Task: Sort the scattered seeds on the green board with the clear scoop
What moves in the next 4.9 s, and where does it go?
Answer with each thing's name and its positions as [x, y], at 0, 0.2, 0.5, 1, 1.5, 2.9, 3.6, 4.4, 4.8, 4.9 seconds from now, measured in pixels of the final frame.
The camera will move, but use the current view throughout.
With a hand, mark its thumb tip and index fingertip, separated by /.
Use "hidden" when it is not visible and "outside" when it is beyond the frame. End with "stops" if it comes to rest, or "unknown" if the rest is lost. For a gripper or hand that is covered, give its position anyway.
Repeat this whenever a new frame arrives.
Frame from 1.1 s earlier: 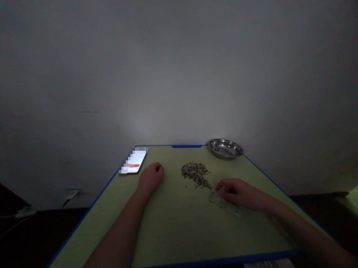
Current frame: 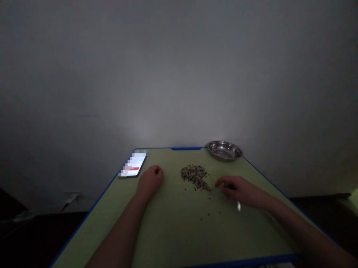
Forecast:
clear semicircular plastic scoop: [225, 196] [225, 196] [226, 199] [224, 195] [212, 205] [208, 229] [210, 246] [210, 249] stops
right hand: [223, 191]/[216, 188] [224, 192]/[217, 190] [226, 193]/[218, 190] [223, 190]/[216, 188] [212, 199]/[205, 196] [207, 222]/[199, 218] [206, 237]/[198, 232] [207, 241]/[197, 236] stops

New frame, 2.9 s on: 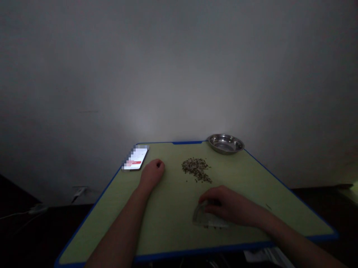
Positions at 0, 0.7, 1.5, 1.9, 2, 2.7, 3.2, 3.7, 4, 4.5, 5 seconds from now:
clear semicircular plastic scoop: [208, 216] [209, 230] [210, 232] [210, 232] [209, 233] [218, 201] [219, 195] [221, 186] [220, 173] [213, 177] [208, 178]
right hand: [207, 209]/[200, 206] [206, 222]/[198, 219] [207, 226]/[198, 222] [207, 227]/[198, 221] [207, 227]/[198, 222] [217, 197]/[215, 197] [218, 190]/[217, 191] [220, 181]/[219, 183] [219, 170]/[218, 171] [212, 174]/[211, 176] [207, 174]/[206, 176]

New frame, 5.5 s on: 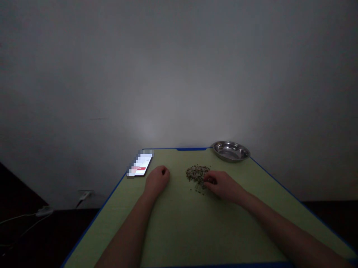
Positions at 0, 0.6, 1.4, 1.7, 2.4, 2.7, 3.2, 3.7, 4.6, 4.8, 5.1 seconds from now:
clear semicircular plastic scoop: [207, 188] [201, 186] [199, 193] [199, 201] [204, 219] [208, 229] [214, 242] [217, 249] [219, 247] [219, 248] [220, 252]
right hand: [207, 184]/[205, 185] [198, 181]/[197, 180] [196, 189]/[193, 188] [197, 196]/[192, 194] [199, 214]/[194, 211] [203, 223]/[197, 220] [211, 236]/[206, 232] [212, 242]/[209, 240] [215, 245]/[211, 243] [216, 246]/[212, 242] [217, 248]/[211, 244]

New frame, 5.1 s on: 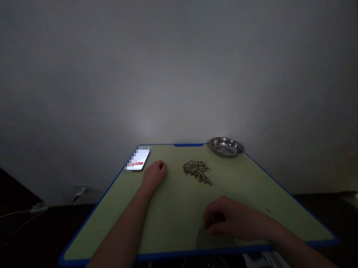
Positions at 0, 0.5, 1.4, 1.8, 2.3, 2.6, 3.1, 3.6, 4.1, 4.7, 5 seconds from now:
clear semicircular plastic scoop: [214, 237] [228, 174] [196, 149] [198, 154] [201, 154] [202, 153] [204, 153] [205, 152] [208, 155] [210, 157] [212, 158]
right hand: [211, 234]/[206, 231] [222, 172]/[222, 172] [193, 146]/[194, 145] [194, 148]/[195, 148] [195, 148]/[198, 149] [199, 148]/[199, 148] [204, 147]/[203, 147] [207, 147]/[205, 147] [209, 150]/[208, 150] [212, 152]/[211, 152] [213, 155]/[213, 155]

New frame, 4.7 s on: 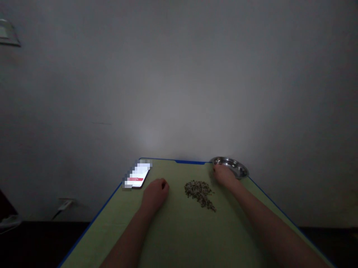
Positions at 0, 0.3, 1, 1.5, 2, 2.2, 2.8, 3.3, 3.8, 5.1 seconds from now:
clear semicircular plastic scoop: [214, 178] [216, 180] [217, 181] [218, 183] [221, 187] [223, 177] [211, 174] [217, 183] [225, 197] [242, 216]
right hand: [216, 172]/[215, 173] [217, 177]/[217, 176] [217, 178]/[216, 177] [218, 179]/[217, 178] [222, 182]/[220, 180] [220, 173]/[219, 174] [212, 172]/[208, 172] [219, 184]/[214, 183] [229, 198]/[220, 196] [241, 209]/[234, 207]

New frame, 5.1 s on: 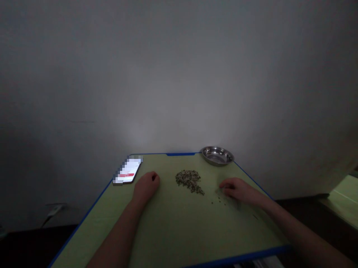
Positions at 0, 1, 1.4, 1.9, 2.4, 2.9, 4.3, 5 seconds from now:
clear semicircular plastic scoop: [227, 197] [210, 231] [208, 237] [208, 240] [208, 243] [207, 242] [208, 246] [207, 248]
right hand: [226, 191]/[220, 190] [205, 222]/[198, 220] [203, 228]/[196, 227] [204, 231]/[195, 228] [204, 232]/[195, 231] [203, 232]/[193, 231] [202, 239]/[192, 239] [202, 240]/[192, 240]

